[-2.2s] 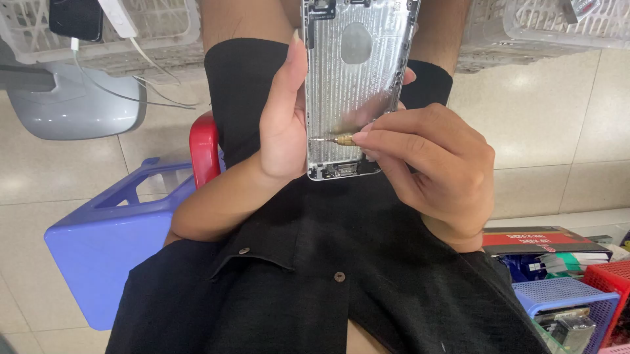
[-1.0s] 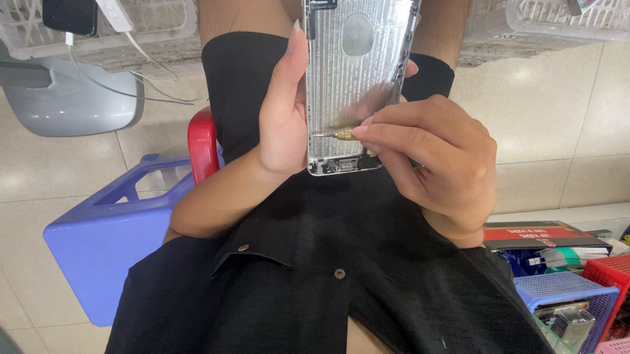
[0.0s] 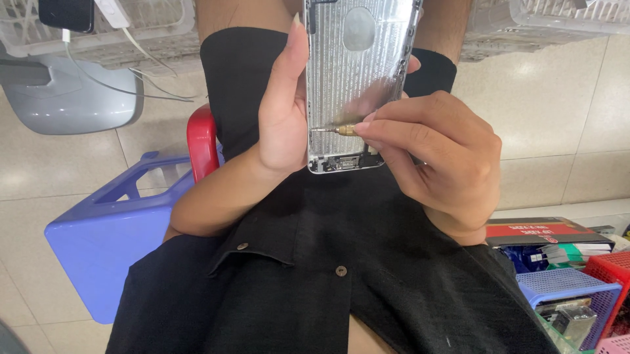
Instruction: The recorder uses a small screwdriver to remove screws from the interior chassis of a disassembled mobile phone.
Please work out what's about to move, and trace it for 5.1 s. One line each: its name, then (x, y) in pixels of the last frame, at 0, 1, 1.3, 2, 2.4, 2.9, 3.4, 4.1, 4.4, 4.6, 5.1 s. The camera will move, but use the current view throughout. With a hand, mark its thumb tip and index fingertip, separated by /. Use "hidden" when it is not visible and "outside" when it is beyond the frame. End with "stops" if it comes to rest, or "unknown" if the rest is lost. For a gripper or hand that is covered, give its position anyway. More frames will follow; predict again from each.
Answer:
left hand: (289, 30)/(386, 35) (289, 33)/(383, 34) (292, 32)/(384, 30) (295, 32)/(384, 35) (289, 33)/(382, 34) (284, 26)/(385, 14) (276, 21)/(372, 40) (280, 22)/(372, 48) (278, 20)/(371, 46) (282, 21)/(379, 35) (282, 19)/(374, 42)
right hand: (364, 137)/(365, 126) (362, 136)/(366, 126) (367, 137)/(366, 127) (366, 137)/(367, 127) (365, 143)/(365, 126) (360, 130)/(353, 127) (363, 132)/(353, 114) (362, 126)/(356, 102) (364, 126)/(358, 108) (353, 132)/(352, 114) (365, 129)/(365, 120)

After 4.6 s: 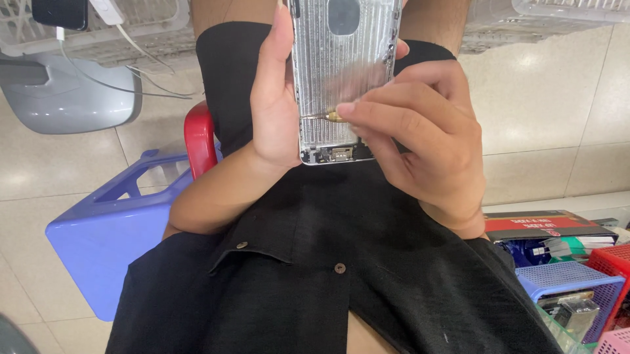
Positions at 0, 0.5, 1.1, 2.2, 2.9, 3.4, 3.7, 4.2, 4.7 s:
silver phone chassis: (344, 58) (343, 55) (344, 57) (357, 79) (362, 79) (364, 82) (361, 85) (360, 79) (361, 79)
small gold screwdriver: (351, 116) (355, 117) (381, 112) (405, 110) (421, 91) (425, 89) (428, 89) stops
left hand: (271, 12)/(373, 24) (271, 9)/(368, 31) (272, 9)/(371, 30) (297, 12)/(396, 13) (313, 34)/(387, 50) (349, 82)/(396, 84) (345, 83)/(395, 77) (344, 76)/(394, 69) (344, 79)/(398, 63)
right hand: (347, 125)/(345, 107) (360, 122)/(359, 112) (375, 118)/(396, 97) (404, 116)/(424, 107) (436, 84)/(442, 71) (437, 79)/(445, 67) (435, 71)/(446, 67) (439, 70)/(450, 72) (432, 76)/(452, 75)

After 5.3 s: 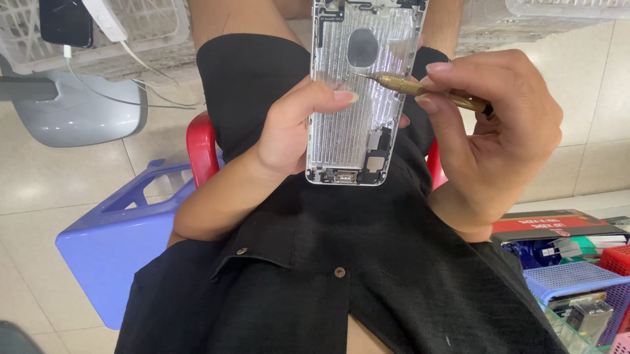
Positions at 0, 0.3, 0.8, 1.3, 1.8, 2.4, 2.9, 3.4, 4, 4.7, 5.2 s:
silver phone chassis: (358, 85) (357, 86) (356, 86) (358, 88) (358, 86) (357, 85) (357, 85) (355, 85) (344, 109) outside outside
small gold screwdriver: (420, 89) (420, 91) (418, 93) (425, 94) (428, 97) (431, 89) (427, 87) (432, 85) (462, 69) outside outside
tiny metal bracket: hidden (339, 85) (338, 86) (344, 86) (345, 83) (354, 76) (353, 75) (352, 76) hidden hidden hidden
left hand: (342, 93)/(388, 76) (337, 109)/(388, 75) (338, 104)/(391, 70) (342, 98)/(387, 73) (343, 88)/(392, 69) (343, 83)/(386, 78) (343, 84)/(387, 77) (341, 81)/(392, 68) (330, 104)/(384, 69) outside outside
right hand: (425, 90)/(442, 73) (425, 92)/(444, 75) (423, 97)/(442, 78) (445, 87)/(451, 70) (450, 94)/(460, 72) (435, 96)/(456, 74) (432, 94)/(454, 71) (440, 90)/(460, 69) (493, 49)/(509, 11) outside outside

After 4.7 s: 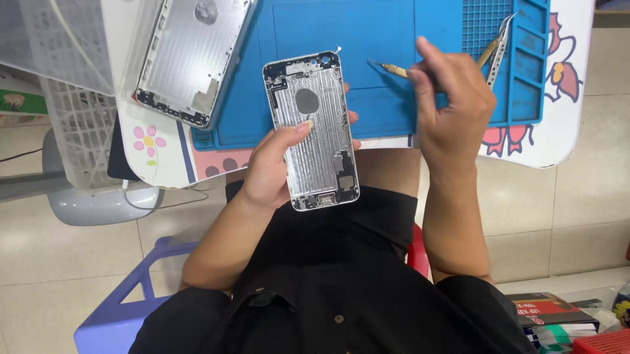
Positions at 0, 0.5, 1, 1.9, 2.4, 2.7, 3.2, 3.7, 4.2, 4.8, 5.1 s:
silver phone chassis: (312, 132) (313, 124) (312, 128) (319, 131) (326, 138) (324, 134) (320, 132) (320, 131) (315, 127) (314, 174) (320, 265)
small gold screwdriver: (409, 75) (388, 87) (382, 96) (371, 115) (350, 115) (392, 99) (400, 57) (398, 58) (403, 60) (415, 198) (394, 255)
left hand: (304, 122)/(335, 85) (306, 115)/(335, 79) (306, 121)/(337, 87) (313, 127)/(340, 110) (318, 136)/(341, 125) (318, 129)/(350, 111) (312, 121)/(347, 91) (313, 122)/(347, 92) (302, 110)/(348, 90) (269, 140)/(341, 134) (279, 230)/(351, 239)
right hand: (416, 70)/(420, 46) (391, 104)/(379, 76) (395, 105)/(373, 68) (352, 118)/(350, 102) (336, 127)/(341, 104) (378, 113)/(376, 104) (384, 66)/(394, 63) (380, 67)/(389, 62) (387, 69)/(391, 57) (407, 201)/(416, 179) (390, 257)/(406, 241)

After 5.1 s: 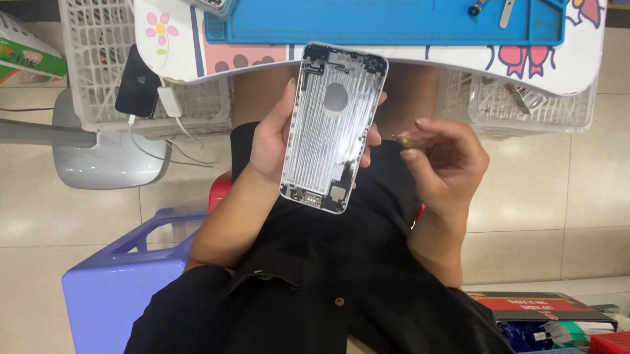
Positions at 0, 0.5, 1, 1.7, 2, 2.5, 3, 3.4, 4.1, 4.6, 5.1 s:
silver phone chassis: (330, 128) (331, 143) (339, 155) (346, 160) (350, 158) (350, 152) (352, 142) (345, 142) (345, 145) (346, 147) (349, 141)
small gold screwdriver: (408, 143) (411, 141) (379, 183) (365, 185) (365, 180) (358, 177) (358, 166) stops
left hand: (287, 80)/(364, 93) (288, 100)/(363, 109) (298, 115)/(368, 119) (305, 124)/(367, 123) (312, 122)/(374, 126) (310, 117)/(373, 120) (312, 110)/(375, 114) (299, 107)/(370, 101) (303, 107)/(371, 99) (305, 109)/(372, 105) (306, 105)/(372, 105)
right hand: (404, 147)/(422, 123) (410, 146)/(418, 130) (367, 187)/(376, 167) (361, 187)/(366, 171) (362, 185)/(365, 168) (360, 180)/(359, 167) (363, 172)/(362, 155) stops

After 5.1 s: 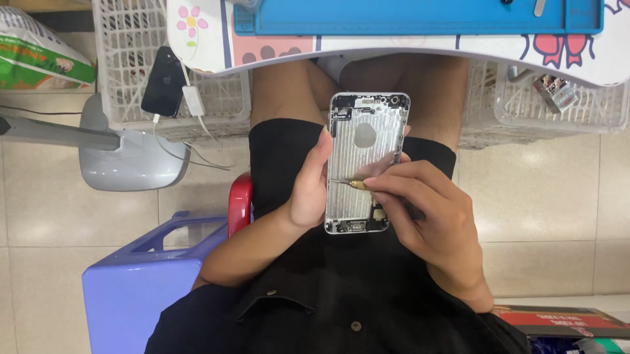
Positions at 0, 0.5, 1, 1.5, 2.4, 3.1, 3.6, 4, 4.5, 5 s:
silver phone chassis: (363, 163) (362, 158) (361, 153) stops
small gold screwdriver: (371, 187) (370, 185) (367, 180) (368, 175) (373, 171) (374, 169) (373, 170) (374, 170) (374, 172) (381, 173)
left hand: (319, 126)/(388, 125) (319, 129)/(383, 127) (318, 125)/(380, 125) (314, 119)/(383, 117) (320, 127)/(376, 134) (322, 128)/(375, 131) (322, 128)/(375, 133) (324, 130)/(373, 138) (321, 127)/(380, 127) (319, 123)/(375, 125)
right hand: (377, 193)/(372, 178) (375, 189)/(371, 176) (372, 183)/(369, 173) (371, 178)/(370, 167) (372, 171)/(373, 148) (369, 175)/(371, 155) (373, 173)/(373, 156) (371, 173)/(370, 158) (367, 176)/(373, 162) (374, 178)/(385, 158)

